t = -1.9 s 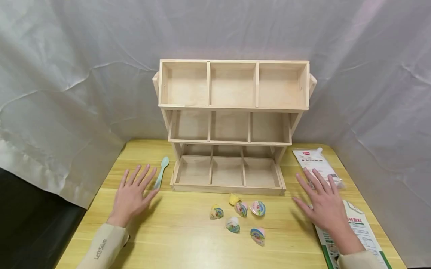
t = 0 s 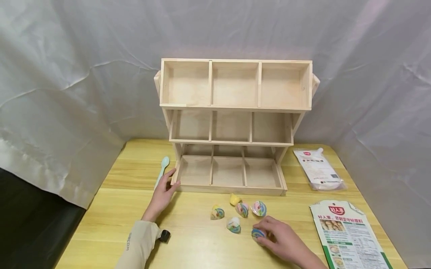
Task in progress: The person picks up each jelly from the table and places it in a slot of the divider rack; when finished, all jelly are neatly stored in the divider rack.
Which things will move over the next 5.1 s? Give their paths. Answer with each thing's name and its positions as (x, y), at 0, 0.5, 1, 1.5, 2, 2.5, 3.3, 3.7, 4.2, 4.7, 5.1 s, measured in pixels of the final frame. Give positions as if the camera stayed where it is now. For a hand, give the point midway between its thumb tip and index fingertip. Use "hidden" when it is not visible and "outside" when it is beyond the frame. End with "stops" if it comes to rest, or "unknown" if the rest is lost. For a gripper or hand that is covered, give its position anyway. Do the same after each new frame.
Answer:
pink jelly cup with rainbow lid: (259, 235) (260, 235) (257, 223) (244, 203) (222, 185) (206, 171) (194, 165) (193, 162) (192, 164) (189, 167) (189, 167)
right hand: (254, 233) (255, 231) (254, 218) (242, 197) (220, 181) (205, 167) (193, 161) (190, 162) (189, 162) (188, 165) (187, 165)

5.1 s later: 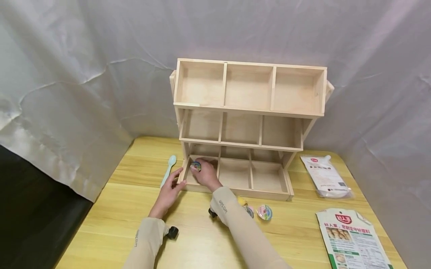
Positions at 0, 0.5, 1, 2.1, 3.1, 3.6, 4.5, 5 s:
pink jelly cup with rainbow lid: (265, 212) (265, 212) hidden (266, 212) (268, 207) (260, 196) (229, 178) (218, 174)
right hand: (194, 165) (195, 162) (214, 168) (260, 210) (262, 205) (255, 194) (224, 178) (213, 173)

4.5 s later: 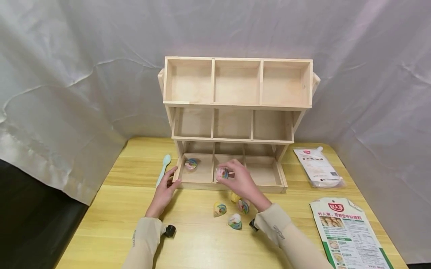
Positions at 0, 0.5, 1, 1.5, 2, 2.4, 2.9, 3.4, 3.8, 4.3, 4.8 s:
pink jelly cup with rainbow lid: (223, 173) (212, 170) (206, 169) (205, 169) (203, 170) (202, 172) stops
right hand: (219, 173) (207, 170) (202, 170) (201, 171) (199, 172) (199, 173) (199, 174) (198, 171) (206, 168) (230, 177) (245, 191)

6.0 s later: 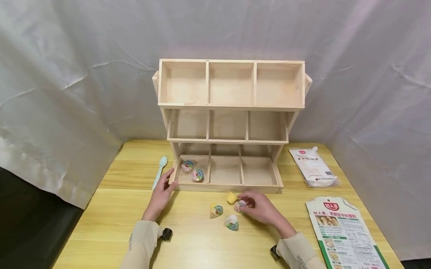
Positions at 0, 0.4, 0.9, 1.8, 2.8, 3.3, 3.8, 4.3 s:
pink jelly cup with rainbow lid: (240, 206) (241, 206) (241, 204) (237, 191) (224, 172) (225, 168) (226, 166) (224, 164)
right hand: (240, 203) (240, 202) (241, 200) (237, 188) (223, 169) (225, 163) stops

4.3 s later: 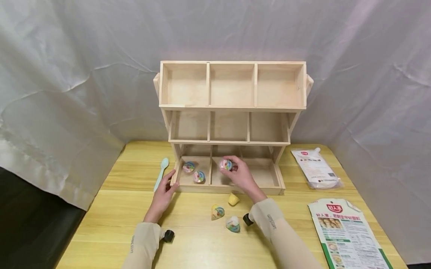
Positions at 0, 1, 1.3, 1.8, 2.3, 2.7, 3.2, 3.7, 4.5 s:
right hand: (224, 163) (219, 165) (219, 167) (218, 167) (218, 167) (218, 166) (225, 170) (231, 192) (234, 202)

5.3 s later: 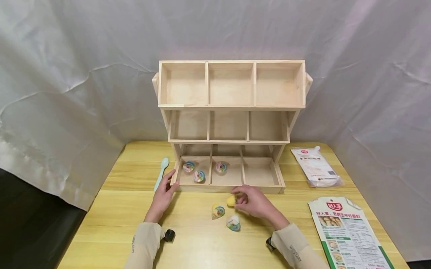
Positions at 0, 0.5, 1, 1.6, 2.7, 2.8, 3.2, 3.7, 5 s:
yellow jelly cup: (232, 201) (233, 190) (233, 181) (235, 176) (237, 173) (237, 173) (235, 174) stops
right hand: (234, 200) (235, 189) (237, 181) (237, 176) (237, 172) (237, 172) (235, 173) stops

